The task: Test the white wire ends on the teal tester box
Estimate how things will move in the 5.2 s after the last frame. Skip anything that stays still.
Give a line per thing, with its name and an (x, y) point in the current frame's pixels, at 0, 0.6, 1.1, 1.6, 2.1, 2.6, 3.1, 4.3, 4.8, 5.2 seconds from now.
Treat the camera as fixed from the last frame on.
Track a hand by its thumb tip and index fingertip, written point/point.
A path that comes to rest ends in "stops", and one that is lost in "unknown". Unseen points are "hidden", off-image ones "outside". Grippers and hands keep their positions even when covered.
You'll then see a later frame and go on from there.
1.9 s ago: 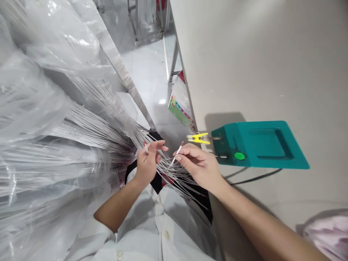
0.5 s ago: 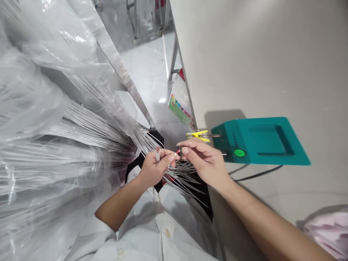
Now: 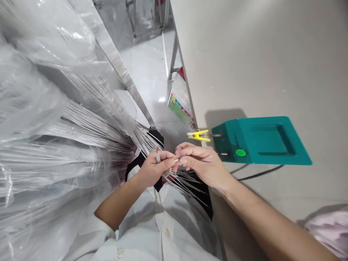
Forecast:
bunch of white wires with red tips: (172, 164) (174, 156) (175, 158) (174, 158) (174, 158) (175, 162) (174, 155) (184, 150) (172, 153) (173, 163)
left hand: (176, 159)/(174, 168) (178, 154)/(177, 161) (176, 155)/(176, 162) (177, 158)/(176, 162) (177, 158)/(178, 161) (177, 155)/(176, 156) (176, 148)/(173, 138) (188, 141)/(186, 129) (176, 146)/(173, 145) (180, 157)/(181, 159)
right hand: (179, 160)/(178, 160) (182, 153)/(177, 154) (191, 153)/(179, 154) (179, 154)/(174, 154) (183, 155)/(177, 155) (184, 153)/(178, 151) (196, 146)/(197, 136) (202, 138)/(202, 130) (198, 146)/(191, 137) (181, 159)/(178, 152)

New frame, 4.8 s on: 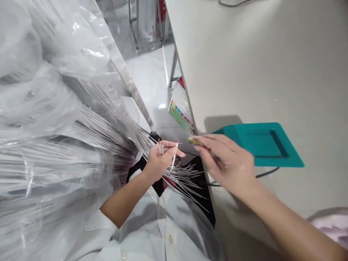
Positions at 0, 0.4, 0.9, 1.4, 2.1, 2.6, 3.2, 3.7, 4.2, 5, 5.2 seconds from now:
bunch of white wires with red tips: (175, 154) (176, 164) (176, 161) (165, 155) (176, 158) (171, 158) (172, 160) (174, 162) (173, 162) (173, 164) (172, 166)
left hand: (178, 148)/(175, 147) (182, 157)/(183, 160) (180, 158)/(182, 160) (181, 159)/(182, 158) (180, 158)/(185, 166) (177, 156)/(181, 153) (177, 159)/(179, 161) (179, 160)/(180, 162) (179, 161)/(179, 163) (179, 161)/(179, 163) (179, 163)/(178, 165)
right hand: (198, 148)/(191, 139) (183, 160)/(180, 153) (196, 154)/(188, 147) (194, 152)/(187, 150) (182, 157)/(182, 161) (179, 161)/(175, 158) (181, 159)/(179, 157) (183, 158)/(184, 160) (183, 160)/(181, 159) (187, 156)/(184, 155) (184, 164)/(179, 156)

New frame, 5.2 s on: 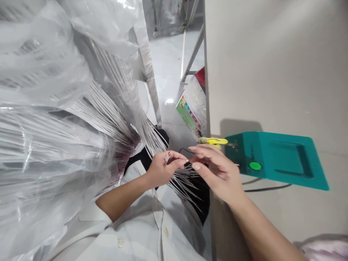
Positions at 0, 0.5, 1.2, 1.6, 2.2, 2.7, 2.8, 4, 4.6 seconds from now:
bunch of white wires with red tips: (179, 163) (179, 166) (183, 161) (184, 164) (183, 160) (185, 158) (185, 160) (188, 153) (197, 149)
left hand: (189, 161)/(186, 163) (187, 164)/(185, 165) (188, 159)/(185, 158) (188, 161)/(187, 160) (187, 160)/(185, 161) (187, 157)/(185, 158) (189, 161)/(186, 160) (194, 149)/(190, 134) (207, 143)/(203, 131)
right hand: (194, 163)/(190, 154) (190, 164)/(187, 163) (191, 156)/(187, 156) (190, 157)/(186, 158) (195, 161)/(187, 159) (195, 156)/(188, 157) (193, 158)/(186, 158) (228, 147)/(225, 136) (238, 140)/(229, 145)

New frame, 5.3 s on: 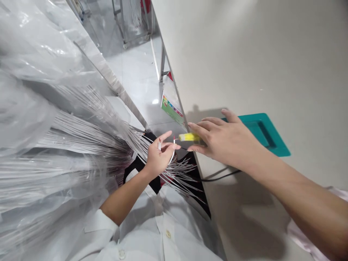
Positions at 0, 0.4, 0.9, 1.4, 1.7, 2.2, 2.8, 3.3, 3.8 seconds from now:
bunch of white wires with red tips: (173, 151) (166, 160) (169, 169) (167, 164) (173, 159) (166, 159) (165, 158) (168, 161) (168, 161)
left hand: (176, 145)/(172, 135) (169, 156)/(170, 156) (175, 168)/(175, 169) (179, 168)/(180, 153) (177, 164)/(182, 154) (174, 159)/(176, 153) (172, 158)/(172, 159) stops
right hand: (188, 146)/(188, 128) (176, 158)/(170, 151) (178, 166)/(174, 162) (171, 169)/(168, 168) (175, 159)/(176, 165) (173, 161)/(170, 163) (176, 160)/(171, 157) (176, 156)/(174, 159) (176, 157)/(177, 161)

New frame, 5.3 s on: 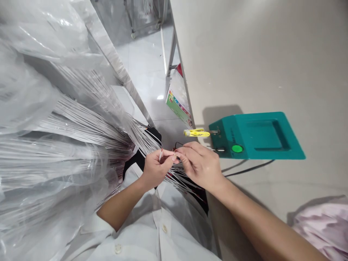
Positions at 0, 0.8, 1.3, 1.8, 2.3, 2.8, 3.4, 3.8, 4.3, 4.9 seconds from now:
bunch of white wires with red tips: (172, 155) (169, 156) (176, 148) (181, 144) (180, 145) (171, 150) (174, 154) (163, 157) (174, 155) (176, 153)
left hand: (177, 156)/(176, 157) (176, 160)/(178, 161) (182, 140)/(182, 128) (185, 137)/(185, 126) (183, 138)/(184, 127) (177, 143)/(174, 142) (179, 153)/(177, 155) (180, 161)/(178, 156) (182, 159)/(184, 150) (179, 153)/(178, 153)
right hand: (181, 153)/(175, 153) (179, 156)/(181, 161) (202, 134)/(198, 134) (202, 131)/(209, 138) (197, 138)/(196, 127) (189, 147)/(183, 138) (181, 152)/(180, 150) (202, 142)/(196, 138) (181, 152)/(180, 154) (182, 150)/(180, 150)

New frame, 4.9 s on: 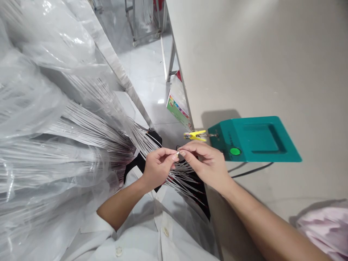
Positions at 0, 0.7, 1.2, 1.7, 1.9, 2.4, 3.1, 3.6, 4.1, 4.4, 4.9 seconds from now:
bunch of white wires with red tips: (176, 155) (177, 160) (181, 162) (182, 168) (181, 171) (179, 158) (176, 155) (177, 155) (176, 154) (177, 159) (174, 154)
left hand: (179, 155)/(178, 155) (179, 157)/(178, 163) (182, 162)/(179, 169) (181, 168)/(179, 173) (181, 171)/(179, 176) (179, 159)/(178, 158) (176, 154)/(176, 152) (176, 157)/(179, 158) (174, 155)/(177, 156) (178, 160)/(179, 161) (179, 150)/(177, 139)
right hand: (182, 152)/(180, 153) (184, 157)/(180, 152) (184, 160)/(182, 159) (187, 163)/(181, 165) (186, 166)/(182, 170) (186, 148)/(178, 150) (181, 154)/(179, 156) (183, 156)/(182, 155) (183, 155)/(179, 150) (183, 158)/(179, 158) (199, 145)/(199, 134)

